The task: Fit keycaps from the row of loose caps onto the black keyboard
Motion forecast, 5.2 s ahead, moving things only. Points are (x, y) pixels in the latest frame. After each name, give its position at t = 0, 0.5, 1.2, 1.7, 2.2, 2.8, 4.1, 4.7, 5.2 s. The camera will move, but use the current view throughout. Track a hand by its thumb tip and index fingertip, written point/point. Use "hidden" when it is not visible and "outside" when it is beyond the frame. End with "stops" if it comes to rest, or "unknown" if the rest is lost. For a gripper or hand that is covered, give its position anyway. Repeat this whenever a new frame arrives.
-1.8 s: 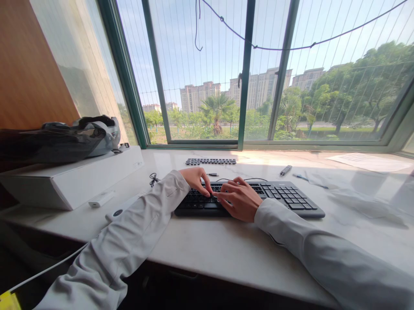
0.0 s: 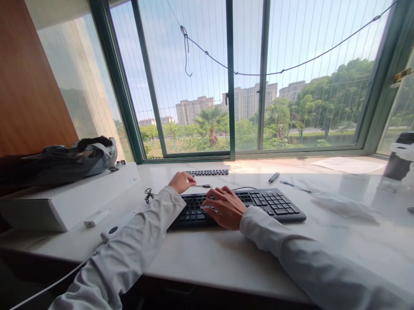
black keycap: hidden hidden hidden hidden (194, 174) (206, 174) (215, 192) (200, 204) (199, 207)
left hand: (197, 184)/(196, 184) (183, 185)/(180, 185) (187, 187)/(180, 190) (188, 178)/(180, 184) (194, 178)/(191, 177) (207, 177)/(206, 178) (213, 195)/(217, 190) (199, 206)/(202, 202) (198, 207)/(201, 203)
right hand: (204, 212)/(202, 208) (222, 193)/(225, 192) (256, 189)/(262, 191) (234, 191)/(236, 191) (233, 192)/(234, 193) (230, 193)/(232, 194) (219, 193)/(219, 194) (216, 196)/(215, 195) (207, 210)/(202, 206)

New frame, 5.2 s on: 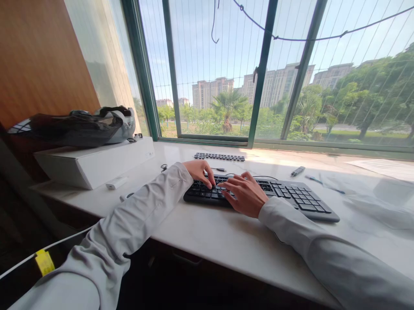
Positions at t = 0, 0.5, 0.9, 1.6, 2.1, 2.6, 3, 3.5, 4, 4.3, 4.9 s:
black keycap: hidden hidden hidden hidden hidden hidden hidden hidden hidden (202, 156) (212, 157)
left hand: (212, 188)/(215, 185) (212, 188)/(215, 184) (213, 187)/(215, 184) (212, 187)/(215, 185) (212, 187)/(215, 186) (213, 187)/(214, 187) (205, 168)/(206, 168) (197, 167)/(197, 167) (199, 158)/(198, 158) (204, 160)/(203, 157) (213, 156)/(211, 156)
right hand: (223, 192)/(218, 187) (220, 196)/(211, 185) (220, 196)/(213, 186) (220, 196)/(213, 187) (219, 193)/(216, 192) (219, 193)/(216, 192) (220, 189)/(217, 184) (216, 192)/(217, 189) (223, 188)/(223, 187) (226, 185)/(227, 186) (226, 184)/(227, 186)

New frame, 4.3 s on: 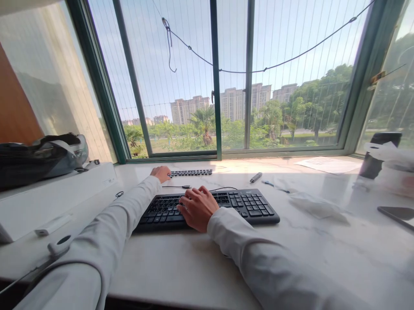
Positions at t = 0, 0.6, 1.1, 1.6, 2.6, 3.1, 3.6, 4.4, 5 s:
black keycap: (170, 176) (174, 176) (182, 194) (182, 193) (164, 209) (165, 209) stops
left hand: (172, 179)/(171, 176) (175, 176)/(173, 176) (180, 195)/(183, 194) (180, 197)/(183, 193) (160, 212)/(169, 205) (164, 212)/(169, 205) (165, 211)/(170, 206) stops
right hand: (177, 207)/(183, 207) (178, 205)/(183, 207) (180, 202)/(184, 198) (180, 204)/(184, 200) (177, 208)/(176, 205) (177, 210)/(176, 206) (174, 212)/(172, 207) (168, 219)/(163, 212) (166, 220)/(164, 213)

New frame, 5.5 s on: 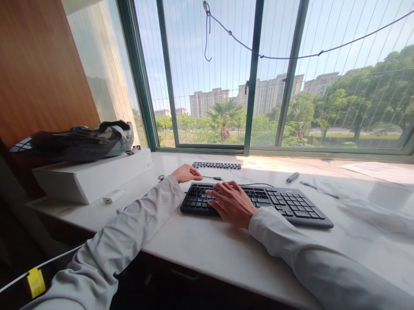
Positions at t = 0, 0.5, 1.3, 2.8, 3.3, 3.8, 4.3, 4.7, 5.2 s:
black keycap: hidden hidden (199, 165) (229, 177) (208, 187) (200, 196) stops
left hand: (203, 181)/(201, 180) (194, 176)/(192, 175) (200, 168)/(199, 168) (230, 180)/(233, 174) (209, 188)/(211, 184) (199, 198)/(202, 194) (199, 198)/(202, 193) (200, 197)/(201, 193) (199, 197)/(197, 189)
right hand: (210, 204)/(205, 194) (207, 208)/(206, 196) (211, 204)/(209, 192) (234, 177)/(231, 175) (225, 188)/(223, 187) (218, 199)/(215, 198) (214, 203)/(211, 200) (210, 208)/(205, 200) (205, 209)/(201, 197)

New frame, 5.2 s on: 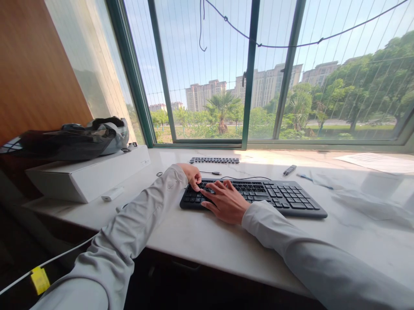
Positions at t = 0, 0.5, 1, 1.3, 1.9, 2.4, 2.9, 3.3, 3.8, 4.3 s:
black keycap: hidden hidden hidden hidden hidden hidden (192, 161) (195, 158) (216, 163) (223, 172)
left hand: (198, 192)/(195, 184) (198, 194)/(196, 184) (199, 184)/(195, 178) (186, 171)/(187, 170) (188, 167)/(187, 164) (191, 164)/(190, 163) (192, 164)/(191, 164) (196, 157)/(194, 159) (215, 164)/(212, 166) (222, 175)/(219, 174)
right hand: (203, 204)/(200, 192) (202, 204)/(201, 195) (203, 202)/(200, 190) (199, 203)/(197, 192) (202, 200)/(201, 193) (206, 194)/(211, 191) (206, 194)/(211, 191) (209, 190)/(212, 190) (226, 173)/(232, 167) (225, 175)/(226, 173)

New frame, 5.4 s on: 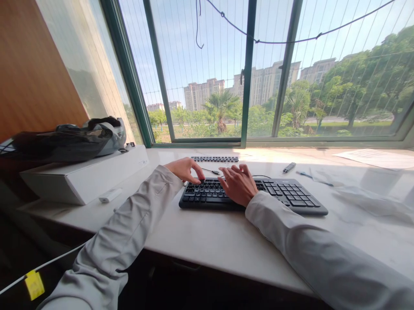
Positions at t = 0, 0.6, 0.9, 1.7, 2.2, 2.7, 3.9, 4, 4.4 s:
black keycap: (202, 182) (191, 190) (191, 190) (191, 190) (191, 190) (190, 190) (191, 192) (191, 191) hidden
left hand: (201, 184)/(205, 180) (190, 193)/(192, 188) (189, 193)/(192, 188) (190, 192)/(193, 188) (191, 191)/(189, 185) (191, 192)/(188, 185) (191, 193)/(187, 184) (191, 193)/(187, 184) (192, 188)/(187, 180)
right hand: (219, 178)/(219, 170) (219, 179)/(219, 178) (218, 179)/(219, 180) (218, 180)/(220, 182) (199, 203)/(196, 190) (196, 204)/(192, 191) (196, 202)/(194, 194) (196, 202)/(194, 194) (195, 203)/(191, 190)

